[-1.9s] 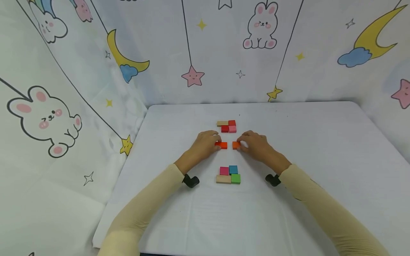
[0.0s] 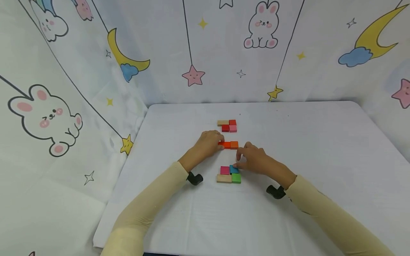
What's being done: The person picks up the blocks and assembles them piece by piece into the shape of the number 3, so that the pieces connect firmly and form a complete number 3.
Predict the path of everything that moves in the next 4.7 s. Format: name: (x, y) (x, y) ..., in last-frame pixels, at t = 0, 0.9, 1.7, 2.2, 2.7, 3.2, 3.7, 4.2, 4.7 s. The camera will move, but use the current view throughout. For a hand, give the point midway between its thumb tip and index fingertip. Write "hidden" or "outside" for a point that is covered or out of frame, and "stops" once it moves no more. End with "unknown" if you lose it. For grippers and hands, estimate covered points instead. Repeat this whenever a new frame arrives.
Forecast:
blue square block: (234, 169) (239, 161) (238, 154) stops
green square block: (236, 178) (236, 178) (236, 178) (236, 178) (236, 178) (236, 178) (236, 178) (238, 176) (239, 164)
right hand: (238, 166) (244, 164) (241, 156) (241, 154) (240, 153) (241, 154) (239, 177) (241, 181) (243, 169)

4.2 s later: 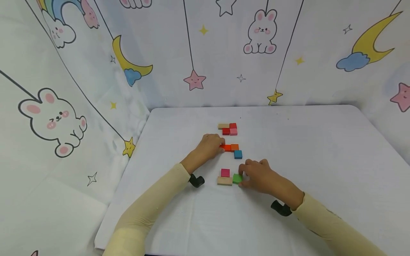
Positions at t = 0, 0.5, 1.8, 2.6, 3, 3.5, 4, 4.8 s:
green square block: (238, 178) (239, 166) (239, 163) (239, 162) hidden hidden hidden (237, 163)
long natural wood block: (225, 181) (225, 181) (225, 181) (225, 181) (223, 181) (215, 174) (218, 170) (225, 164)
magenta square block: (225, 173) (225, 173) (225, 173) (225, 173) (224, 172) (211, 166) stops
right hand: (241, 183) (243, 171) (243, 169) (240, 167) (229, 182) (217, 175) (223, 173) (232, 168)

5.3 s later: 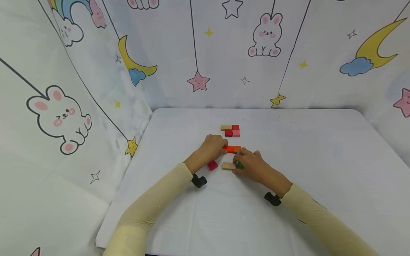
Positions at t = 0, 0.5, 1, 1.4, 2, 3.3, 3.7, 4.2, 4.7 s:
right hand: (235, 170) (236, 170) (226, 170) (217, 167) (217, 168) (221, 166) (223, 168) (222, 167) (243, 141)

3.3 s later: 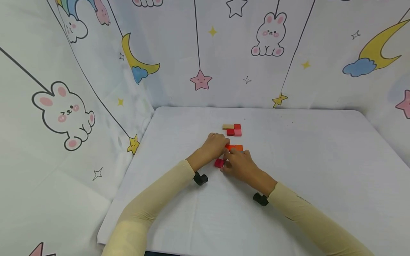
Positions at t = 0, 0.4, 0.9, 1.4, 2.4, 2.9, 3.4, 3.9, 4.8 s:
light pink square block: (238, 132) (238, 132) (238, 132) (238, 132) (238, 135) (241, 139) (241, 141) stops
right hand: (223, 165) (224, 167) (224, 166) (245, 140) (241, 134) (243, 139) (243, 141) (244, 142) (240, 126)

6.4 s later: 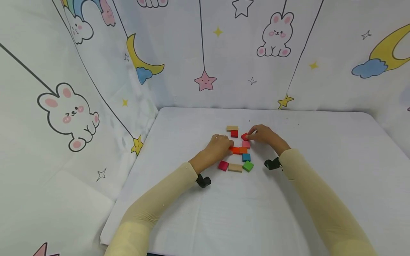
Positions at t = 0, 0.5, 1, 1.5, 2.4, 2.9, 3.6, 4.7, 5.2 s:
dark red square block: (234, 134) (234, 134) (234, 134) (234, 133) (222, 132) stops
right hand: (250, 137) (250, 138) (250, 136) (241, 129) (236, 127) (239, 132) (240, 134) (238, 132) (225, 132)

